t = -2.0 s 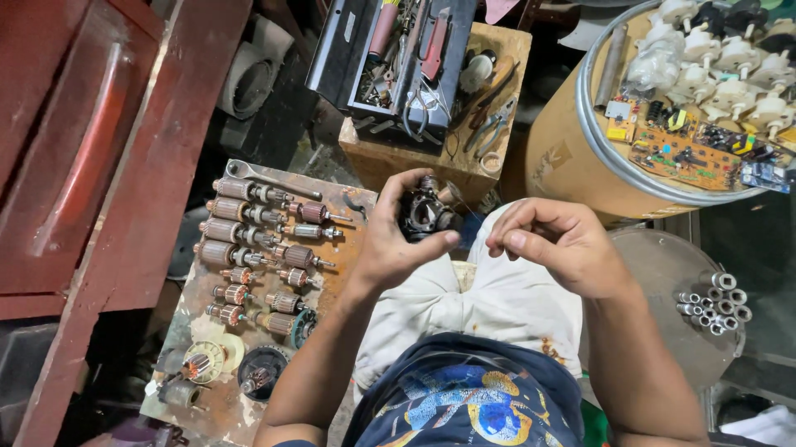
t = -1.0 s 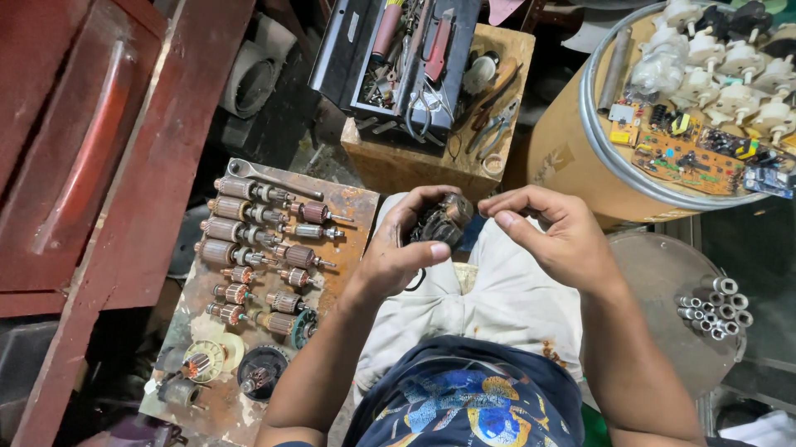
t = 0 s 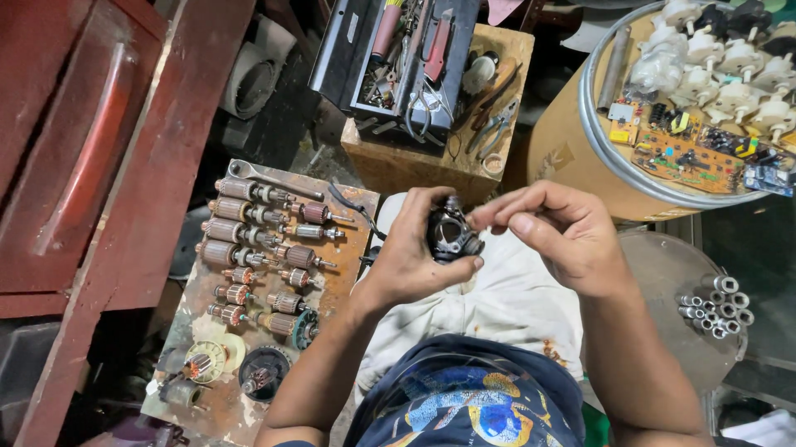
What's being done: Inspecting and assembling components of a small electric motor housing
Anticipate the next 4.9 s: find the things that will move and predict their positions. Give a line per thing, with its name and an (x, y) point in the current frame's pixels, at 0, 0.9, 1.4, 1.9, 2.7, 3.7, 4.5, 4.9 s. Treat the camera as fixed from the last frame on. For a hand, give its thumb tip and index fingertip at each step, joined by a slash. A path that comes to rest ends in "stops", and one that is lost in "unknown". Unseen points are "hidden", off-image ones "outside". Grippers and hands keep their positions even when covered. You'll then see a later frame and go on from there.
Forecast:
black motor stator with copper coil and cable: (451, 232) (449, 233) (438, 218) (441, 222) (442, 221) (432, 214) (455, 237) (459, 240)
left hand: (475, 265)/(455, 191) (465, 274)/(464, 198) (456, 249)/(448, 186) (468, 249)/(438, 185) (468, 246)/(432, 171) (463, 241)/(427, 174) (471, 277)/(461, 193) (471, 281)/(467, 193)
right hand: (511, 221)/(500, 220) (503, 213)/(496, 212) (514, 230)/(507, 230) (545, 234)/(534, 229) (500, 225)/(490, 178) (521, 211)/(509, 219) (517, 199)/(504, 199) (517, 200)/(502, 181)

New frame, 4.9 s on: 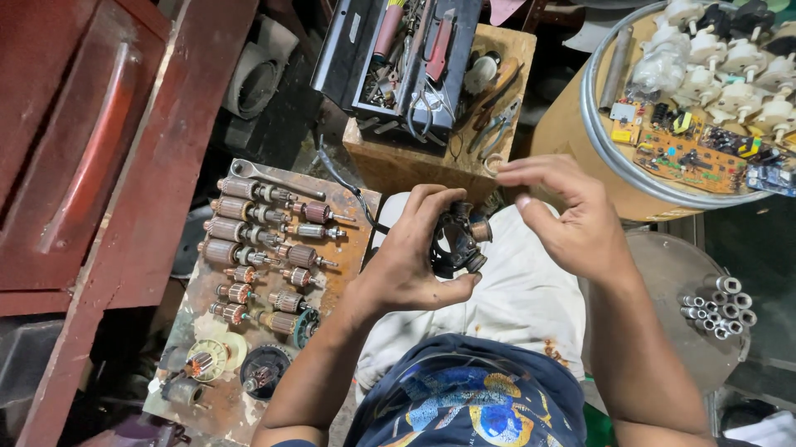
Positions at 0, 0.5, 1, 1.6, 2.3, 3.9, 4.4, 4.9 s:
black motor stator with copper coil and cable: (458, 238) (458, 237) (459, 235) (462, 237) (446, 234) (425, 204) (425, 218) (446, 233)
left hand: (469, 279)/(465, 191) (458, 269)/(463, 187) (457, 268)/(465, 187) (469, 269)/(466, 188) (449, 278)/(463, 202) (429, 221)/(437, 170) (422, 242)/(442, 183) (463, 280)/(458, 191)
right hand: (516, 198)/(501, 179) (491, 219)/(488, 223) (485, 209)/(479, 211) (483, 204)/(478, 201) (496, 182)/(495, 181) (424, 422)/(452, 445) (465, 214)/(468, 173) (510, 181)/(492, 193)

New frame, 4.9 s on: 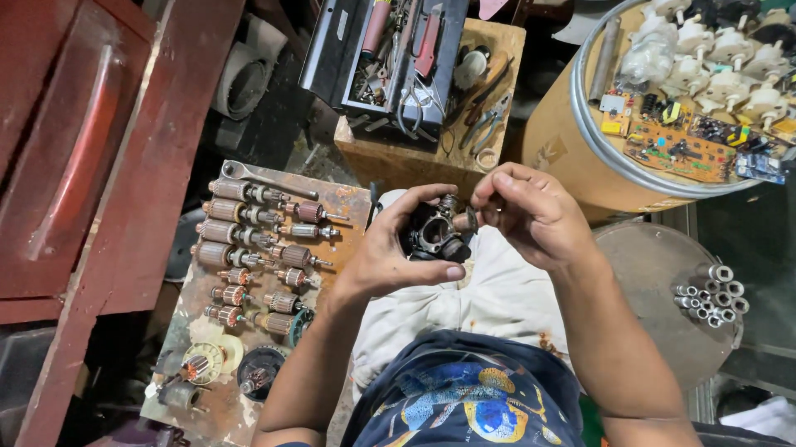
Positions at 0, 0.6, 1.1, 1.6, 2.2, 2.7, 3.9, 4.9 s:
black motor stator with copper coil and cable: (438, 231) (436, 225) (438, 226) (456, 243) (448, 217) (446, 230) (435, 221) (445, 230)
left hand: (455, 278)/(449, 189) (412, 234)/(453, 203) (423, 225)/(461, 209) (458, 266)/(475, 220) (478, 257)/(442, 170) (461, 277)/(457, 196) (471, 267)/(440, 175) (470, 270)/(446, 185)
right hand: (501, 177)/(484, 190) (488, 206)/(508, 156) (474, 219)/(469, 214) (487, 216)/(482, 211) (525, 243)/(519, 240) (536, 177)/(528, 178) (482, 204)/(477, 205) (507, 199)/(500, 200)

